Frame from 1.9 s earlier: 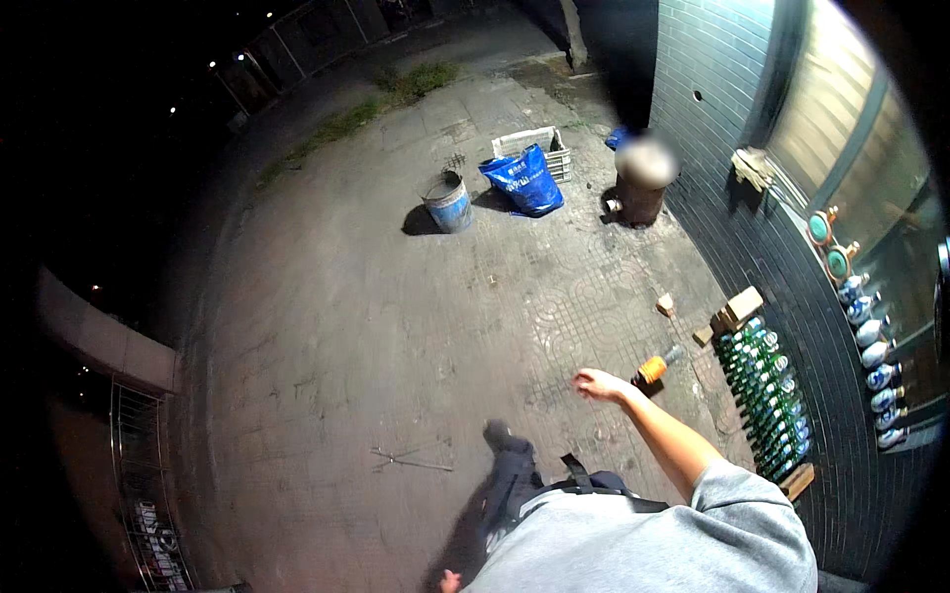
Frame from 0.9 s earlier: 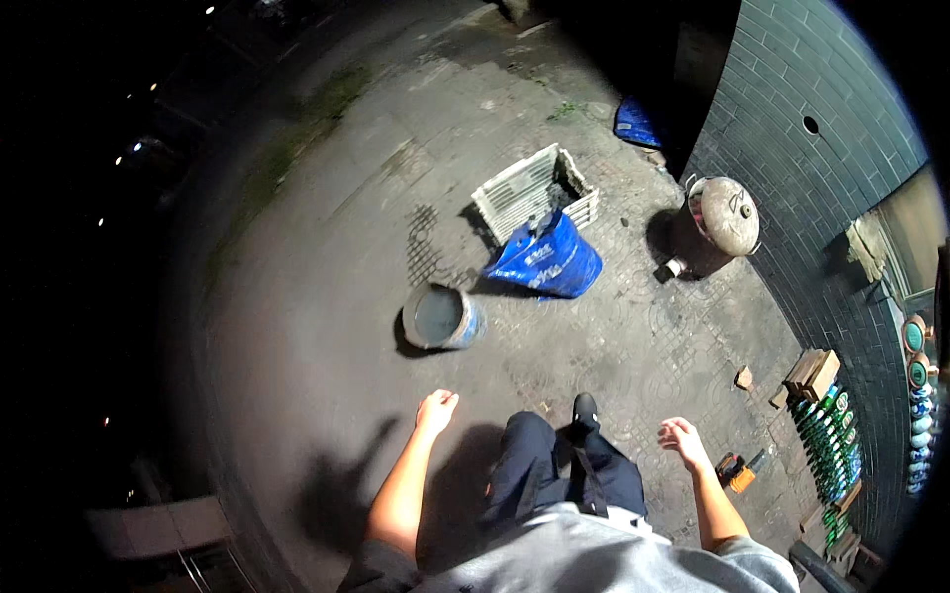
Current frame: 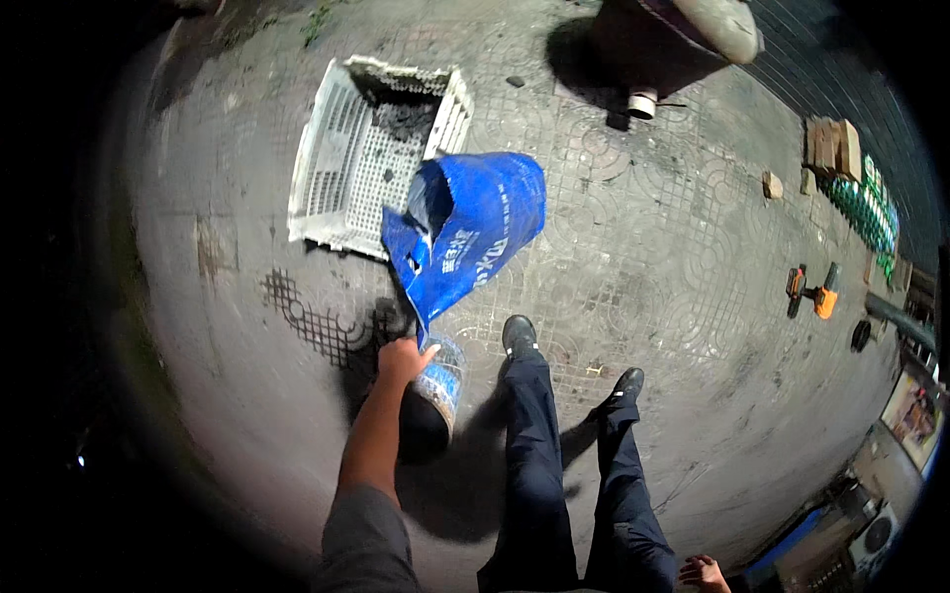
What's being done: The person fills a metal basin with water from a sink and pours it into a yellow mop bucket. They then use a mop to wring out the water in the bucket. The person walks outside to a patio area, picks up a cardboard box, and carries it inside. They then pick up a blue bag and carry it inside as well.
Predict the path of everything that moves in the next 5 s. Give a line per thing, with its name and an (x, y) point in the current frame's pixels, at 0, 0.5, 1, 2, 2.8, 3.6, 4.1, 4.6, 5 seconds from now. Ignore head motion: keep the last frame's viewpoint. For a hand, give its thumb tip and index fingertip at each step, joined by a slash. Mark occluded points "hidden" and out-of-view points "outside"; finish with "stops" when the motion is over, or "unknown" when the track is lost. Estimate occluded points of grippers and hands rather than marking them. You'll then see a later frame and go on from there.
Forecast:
blue printed bag: (465, 227) (515, 233) (609, 312) (709, 546) (729, 587) (781, 553) (809, 529) (851, 489) (881, 456)
left hand: (432, 348)/(412, 349) (497, 344)/(471, 356) (611, 391)/(584, 400) outside (829, 441)/(828, 434) (885, 443)/(884, 434) (899, 443)/(898, 439) (899, 429)/(897, 426) (912, 414)/(911, 413)
right hand: (697, 557)/(686, 558) (676, 524)/(666, 526) (646, 386)/(618, 412) (693, 588)/(684, 588) outside (771, 581)/(775, 579) (801, 557)/(806, 552) (849, 508)/(852, 507) (881, 473)/(883, 473)

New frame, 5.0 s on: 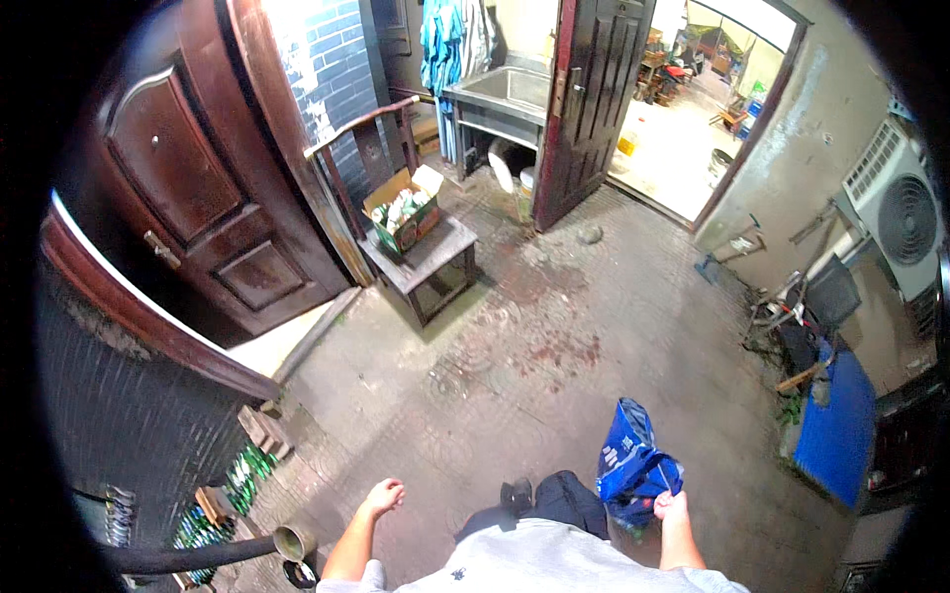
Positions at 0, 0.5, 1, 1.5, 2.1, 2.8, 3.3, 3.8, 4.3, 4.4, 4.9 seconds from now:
blue printed bag: (631, 468) (560, 274) (478, 187) (413, 165) (383, 182) (397, 174) stops
left hand: (400, 489)/(401, 489) (418, 422)/(420, 432) (460, 265)/(460, 284) (426, 181)/(427, 195) (376, 151)/(376, 159) (412, 157)/(416, 162) (497, 171)/(498, 175) (457, 134)/(447, 147) (409, 172)/(393, 187) (387, 193)/(376, 218) (300, 237)/(280, 248)
right hand: (677, 486)/(673, 494) (588, 248)/(591, 251) (495, 157)/(500, 154) (426, 136)/(431, 134) (381, 151)/(383, 152) (393, 125)/(391, 136) (402, 63)/(403, 72) (450, 145)/(463, 155) (362, 192)/(376, 228) (352, 212)/(367, 247) (263, 222)/(266, 253)

